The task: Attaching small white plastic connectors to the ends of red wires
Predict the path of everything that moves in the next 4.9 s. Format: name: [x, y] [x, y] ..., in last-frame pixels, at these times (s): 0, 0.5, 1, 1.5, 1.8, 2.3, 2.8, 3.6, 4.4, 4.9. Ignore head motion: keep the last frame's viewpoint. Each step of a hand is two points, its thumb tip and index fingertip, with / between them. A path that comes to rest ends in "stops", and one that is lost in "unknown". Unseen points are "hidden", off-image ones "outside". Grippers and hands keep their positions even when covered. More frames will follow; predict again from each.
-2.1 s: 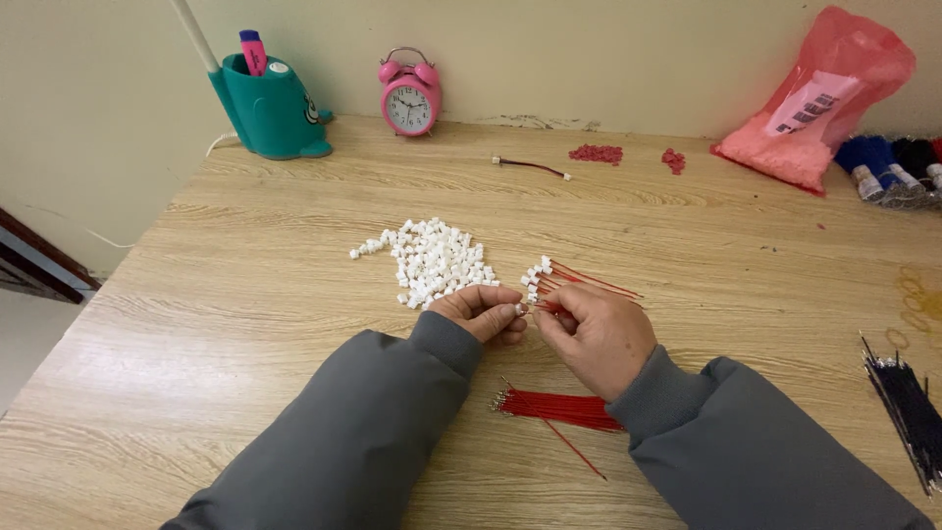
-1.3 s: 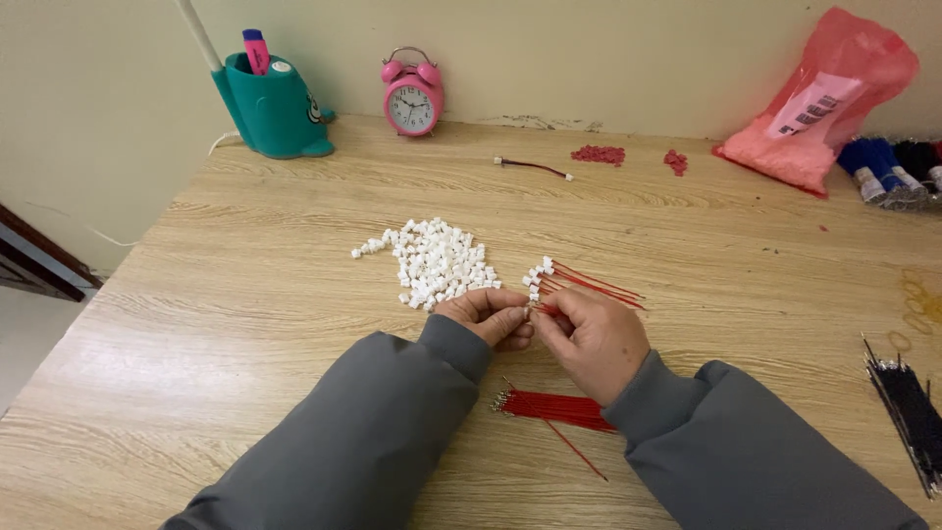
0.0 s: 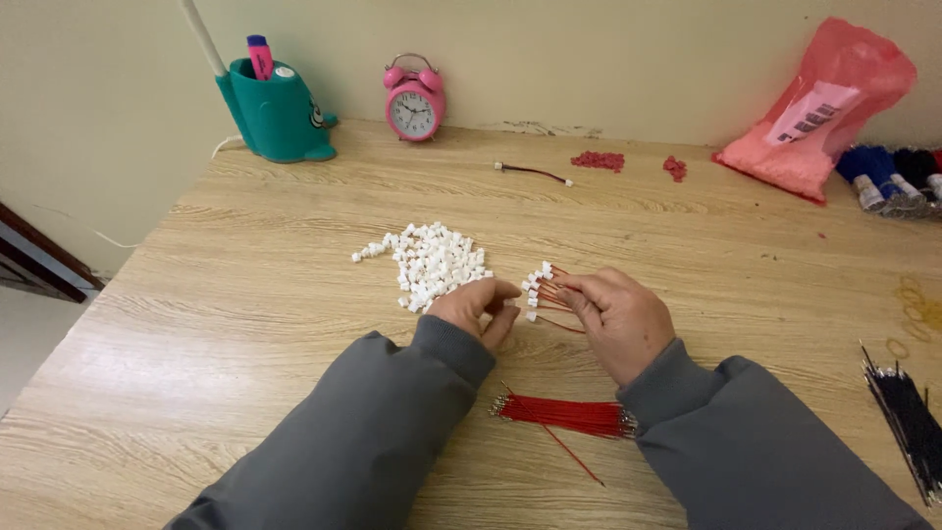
few thin red wires: [556, 290] [538, 308] [536, 305] [540, 300] [542, 301] stops
left hand: [516, 310]/[515, 295] [530, 312]/[528, 305] [529, 311]/[528, 307] [523, 303]/[526, 304] [517, 304]/[523, 294] [515, 306]/[520, 294] [517, 307]/[523, 295] [520, 309]/[526, 298] [525, 309]/[532, 300] [472, 323]/[470, 305]
right hand: [563, 287]/[557, 283] [542, 311]/[542, 316] [541, 311]/[540, 310] [546, 303]/[540, 308] [544, 310]/[539, 309] [543, 311]/[543, 307] [545, 307]/[543, 310] [543, 308]/[547, 316] [541, 311]/[542, 317] [553, 298]/[544, 298]

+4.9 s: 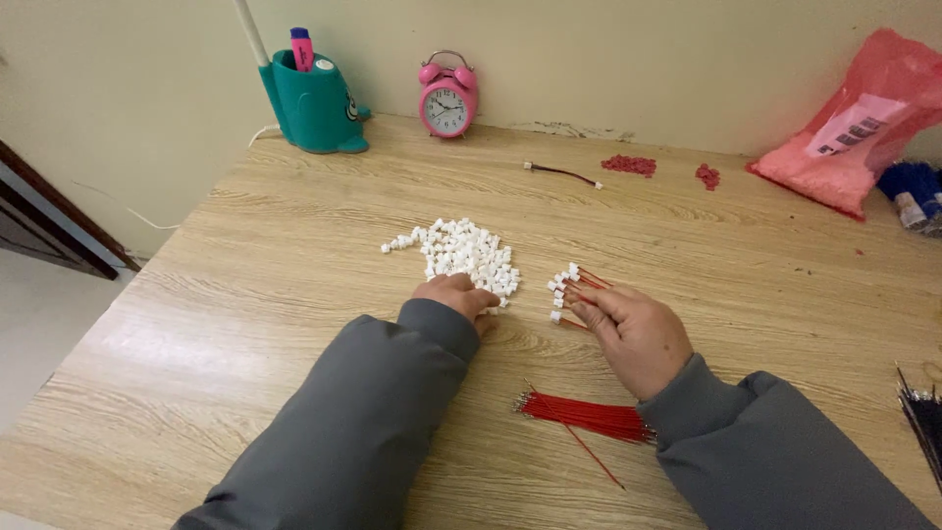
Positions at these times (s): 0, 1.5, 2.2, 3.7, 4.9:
few thin red wires: [574, 299] [559, 314] [563, 307] [562, 309] [571, 302]
left hand: [493, 318]/[492, 300] [549, 319]/[550, 309] [548, 314]/[551, 307] [546, 313]/[547, 304] [492, 313]/[491, 299]
right hand: [579, 297]/[569, 296] [561, 315]/[554, 314] [563, 310]/[561, 307] [559, 322]/[561, 320] [569, 310]/[572, 306]

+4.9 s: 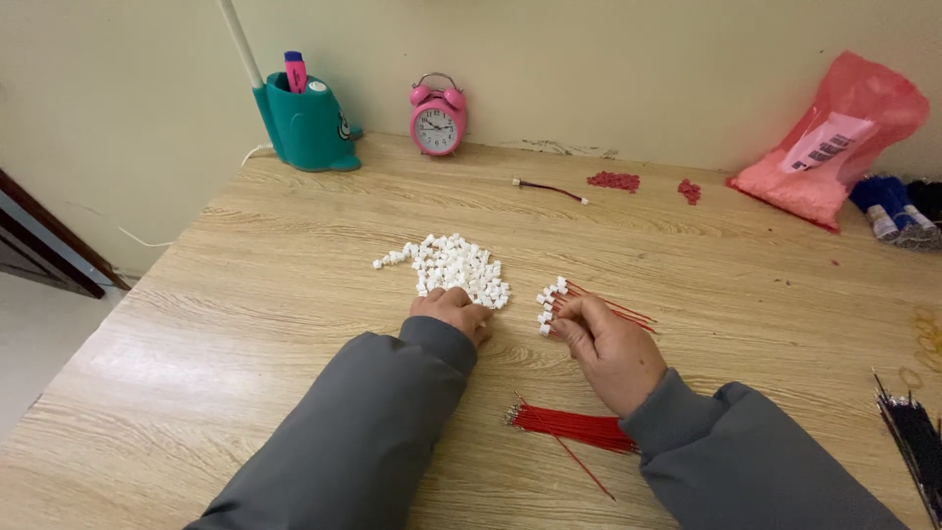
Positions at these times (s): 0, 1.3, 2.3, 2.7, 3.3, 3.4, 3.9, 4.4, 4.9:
few thin red wires: [561, 317] [544, 325] [549, 328] [547, 328] [547, 328] [548, 329] [547, 331] [550, 325] [553, 326]
left hand: [484, 329]/[483, 315] [517, 308]/[530, 311] [523, 311]/[531, 319] [522, 310]/[530, 315] [524, 311]/[531, 318] [524, 317]/[531, 320] [527, 319]/[533, 324] [527, 327]/[535, 316] [527, 326]/[536, 314]
right hand: [559, 325]/[561, 321] [552, 326]/[547, 319] [555, 333]/[556, 333] [551, 333]/[552, 333] [552, 330]/[552, 335] [552, 334]/[552, 343] [552, 337]/[550, 342] [554, 330]/[551, 334] [555, 331]/[552, 330]

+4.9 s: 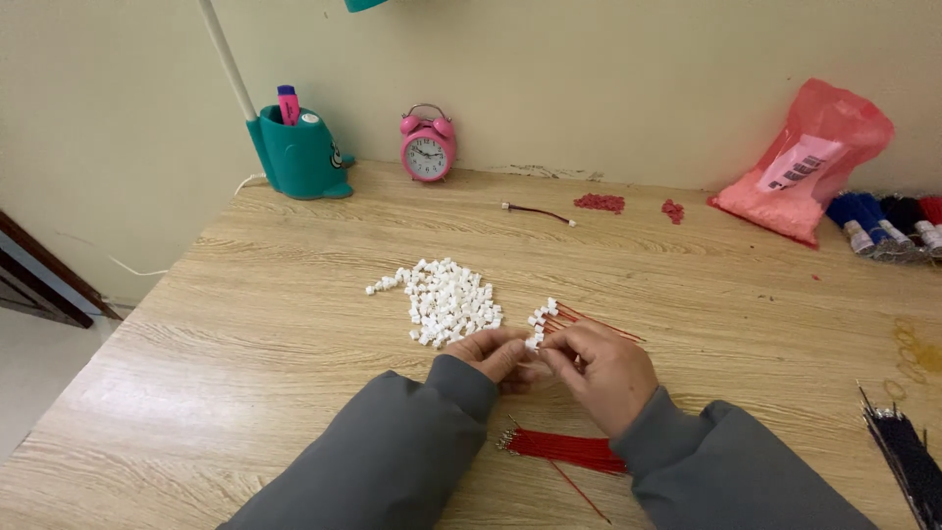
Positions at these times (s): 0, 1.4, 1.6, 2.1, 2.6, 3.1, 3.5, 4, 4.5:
small bunch of red wires: hidden [531, 430] [550, 411] [548, 408] [533, 393] [558, 380] [548, 369] stops
left hand: [519, 347]/[527, 335] [460, 408]/[470, 394] [460, 407]/[472, 395] [500, 415]/[502, 383] [505, 397]/[493, 346] [434, 361]/[436, 342] [476, 361]/[466, 342] [502, 354]/[496, 347] [527, 367]/[525, 360]
right hand: [545, 352]/[543, 351] [545, 439]/[555, 434] [566, 422]/[572, 422] [562, 417]/[557, 407] [534, 400]/[526, 392] [562, 390]/[555, 382] [545, 380]/[546, 371] [548, 371]/[543, 369] [548, 371]/[542, 367]

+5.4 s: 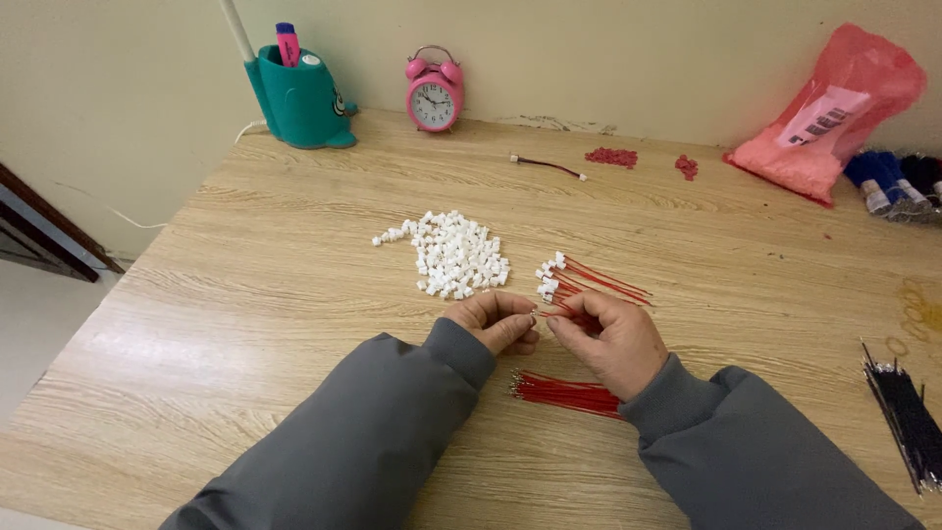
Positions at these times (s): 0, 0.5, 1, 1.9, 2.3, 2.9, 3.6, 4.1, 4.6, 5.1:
small bunch of red wires: [555, 314] [553, 313] [554, 312] [554, 312] [552, 313] [571, 291] [559, 304] stops
left hand: [531, 319]/[531, 310] [532, 321]/[533, 313] [528, 319]/[533, 309] [526, 317]/[534, 309] [528, 317]/[534, 308] [484, 300]/[487, 291] [524, 313]/[524, 297] [538, 325]/[535, 308] stops
right hand: [554, 324]/[554, 319] [551, 325]/[550, 316] [553, 325]/[552, 318] [548, 325]/[552, 320] [545, 322]/[545, 317] [573, 295]/[574, 287] [557, 313]/[554, 305] [551, 319]/[552, 311] [558, 321]/[557, 317] [559, 323]/[558, 315]

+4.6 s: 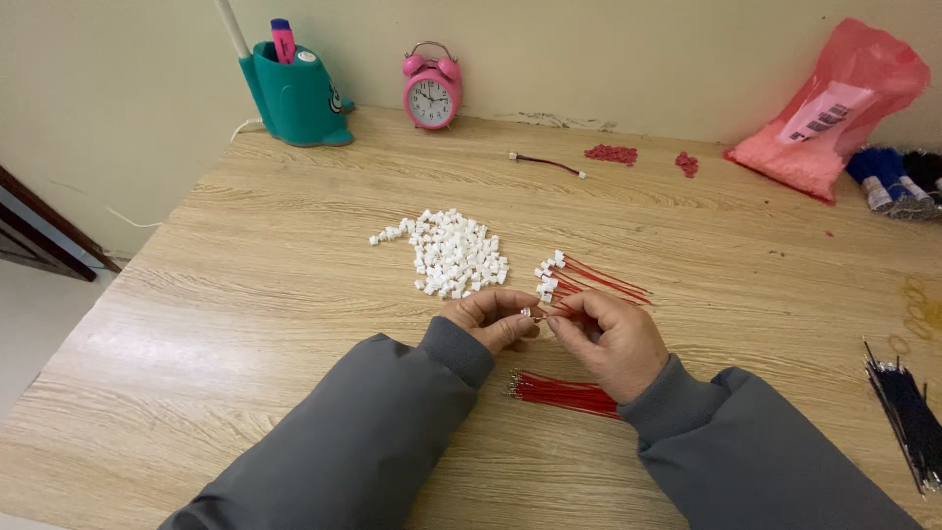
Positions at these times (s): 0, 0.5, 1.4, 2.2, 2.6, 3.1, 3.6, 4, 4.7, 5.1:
left hand: [534, 319]/[532, 302] [531, 321]/[534, 302] [536, 323]/[537, 307] [499, 308]/[506, 281] [494, 313]/[493, 295] [509, 303]/[510, 298] [532, 315]/[536, 302] [533, 316]/[536, 310] [527, 310]/[535, 302] [520, 304]/[533, 302]
right hand: [557, 320]/[556, 316] [558, 322]/[557, 314] [545, 326]/[548, 316] [571, 303]/[562, 293] [565, 307]/[553, 299] [559, 315]/[552, 312] stops

